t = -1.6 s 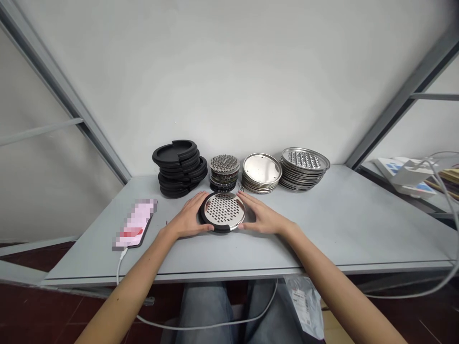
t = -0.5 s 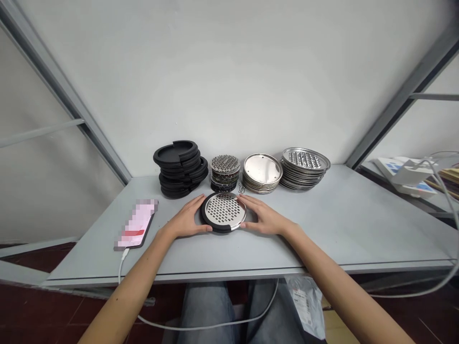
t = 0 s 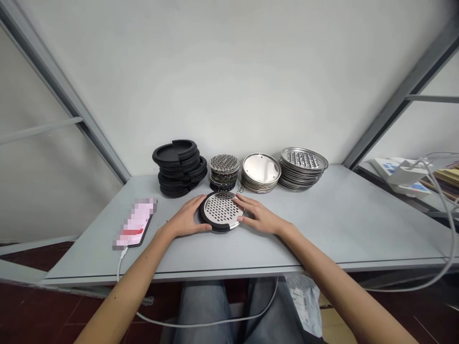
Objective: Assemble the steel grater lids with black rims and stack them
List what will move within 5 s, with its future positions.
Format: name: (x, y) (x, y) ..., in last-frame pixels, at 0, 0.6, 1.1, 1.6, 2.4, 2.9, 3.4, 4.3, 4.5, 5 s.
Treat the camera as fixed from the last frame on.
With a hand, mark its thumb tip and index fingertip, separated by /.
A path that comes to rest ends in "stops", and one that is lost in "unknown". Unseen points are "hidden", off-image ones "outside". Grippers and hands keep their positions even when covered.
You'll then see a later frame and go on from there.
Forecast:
steel grater lid with black rim: (222, 211) (222, 211) (222, 211) (222, 211) (221, 211) (222, 210) (220, 198) (222, 201) (221, 204) (226, 208)
left hand: (211, 229)/(208, 195) (210, 230)/(207, 195) (212, 232)/(207, 194) (213, 231)/(208, 194) (214, 231)/(208, 194) (219, 236)/(220, 202) (201, 202)/(209, 197) (202, 206)/(206, 193) (206, 212)/(205, 193) (217, 226)/(221, 208)
right hand: (238, 220)/(233, 199) (237, 222)/(233, 196) (236, 226)/(233, 197) (234, 226)/(233, 197) (234, 226)/(232, 198) (234, 224)/(232, 198) (238, 212)/(239, 187) (242, 207)/(236, 196) stops

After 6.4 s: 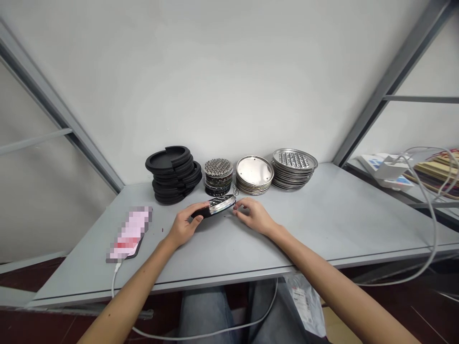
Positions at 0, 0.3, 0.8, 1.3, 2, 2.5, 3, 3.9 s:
steel grater lid with black rim: (214, 207) (214, 207) (215, 213) (215, 213) (217, 216) (224, 214) (232, 216) (246, 218)
left hand: (202, 215)/(208, 205) (203, 218)/(208, 206) (215, 235)/(216, 218) (210, 224)/(206, 199) (216, 239)/(212, 204) (230, 241)/(230, 203) (224, 236)/(221, 198) (215, 211)/(216, 205)
right hand: (234, 211)/(235, 211) (239, 205)/(237, 205) (245, 208)/(240, 209) (232, 224)/(227, 202) (234, 211)/(231, 207) (237, 206)/(234, 202) (236, 216)/(230, 204) (234, 238)/(228, 213)

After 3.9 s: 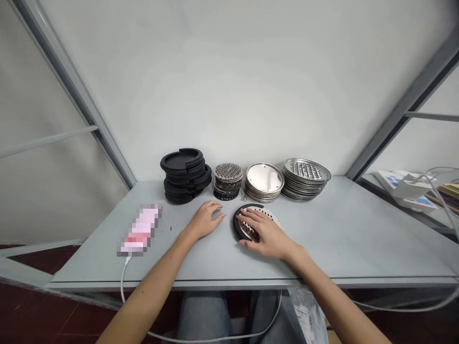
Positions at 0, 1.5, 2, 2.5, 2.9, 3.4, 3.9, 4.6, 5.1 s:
steel grater lid with black rim: (256, 225) (336, 225) (338, 213) (338, 212) (345, 214) stops
right hand: (242, 244)/(237, 218) (324, 214)/(335, 210) (327, 201)/(336, 204) (342, 199)/(338, 199) (251, 212)/(242, 205) (245, 214)/(242, 212) (249, 211)/(246, 214) (246, 205)/(244, 209) (252, 205)/(246, 206)

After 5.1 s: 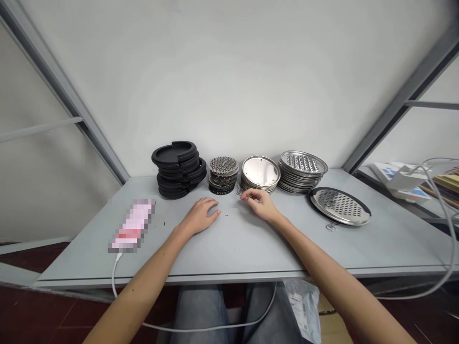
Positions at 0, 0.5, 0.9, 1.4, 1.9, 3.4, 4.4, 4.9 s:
plain round steel lid: (260, 171) (260, 171) (260, 170) (261, 170) (264, 171) (224, 213) (230, 215) (229, 214)
left hand: (219, 211)/(220, 205) (219, 211)/(220, 206) (219, 211)/(220, 206) (219, 211)/(221, 206) (220, 211)/(221, 206) (213, 198)/(217, 192) (224, 238)/(225, 197) (226, 236)/(225, 198)
right hand: (246, 199)/(241, 200) (264, 187)/(259, 185) (258, 186)/(256, 184) (260, 183)/(258, 183) (272, 176)/(269, 175) (237, 230)/(232, 232) (244, 207)/(240, 201) (244, 209)/(239, 200)

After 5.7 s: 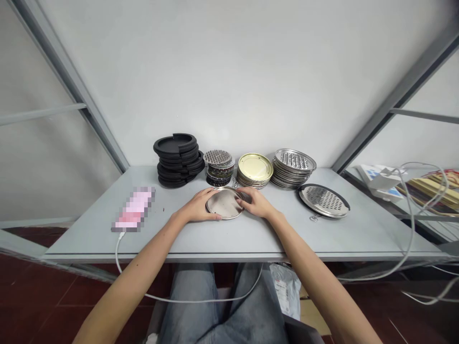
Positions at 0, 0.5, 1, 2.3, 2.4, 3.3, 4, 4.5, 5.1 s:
perforated steel grater disc: (217, 157) (217, 157) (217, 157) (219, 156) (219, 156) (221, 152) (230, 187) (230, 188) (232, 193)
left hand: (221, 220)/(220, 190) (222, 217)/(219, 188) (221, 219)/(220, 189) (208, 163)/(214, 157) (209, 163)/(214, 157) (215, 156)/(219, 157) (212, 193)/(212, 202) (211, 195)/(212, 203) (213, 199)/(210, 177)
right hand: (239, 200)/(234, 191) (239, 200)/(235, 190) (240, 200)/(235, 190) (241, 195)/(238, 191) (242, 195)/(239, 191) (241, 192)/(238, 189) (248, 183)/(241, 185) (245, 184)/(243, 180) (246, 187)/(248, 181)

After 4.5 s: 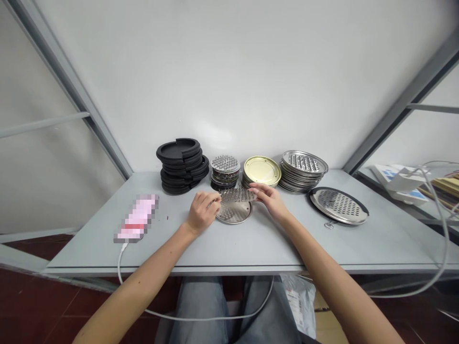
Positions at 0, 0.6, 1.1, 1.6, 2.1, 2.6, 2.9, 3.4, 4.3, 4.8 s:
perforated steel grater disc: (237, 195) (239, 199) (243, 191) (241, 199) (235, 203) (232, 209) stops
left hand: (217, 202)/(218, 211) (218, 206)/(215, 183) (223, 216)/(218, 190) (222, 215)/(221, 195) (224, 224)/(223, 196) (225, 220)/(224, 193) (226, 228)/(223, 195) unknown
right hand: (253, 189)/(250, 185) (254, 193)/(256, 186) (258, 188)/(260, 184) (254, 193)/(256, 189) (248, 198)/(248, 193) (246, 201)/(244, 196) (246, 202)/(245, 199) (250, 201)/(247, 197) (247, 203)/(243, 196) (247, 204)/(243, 199)

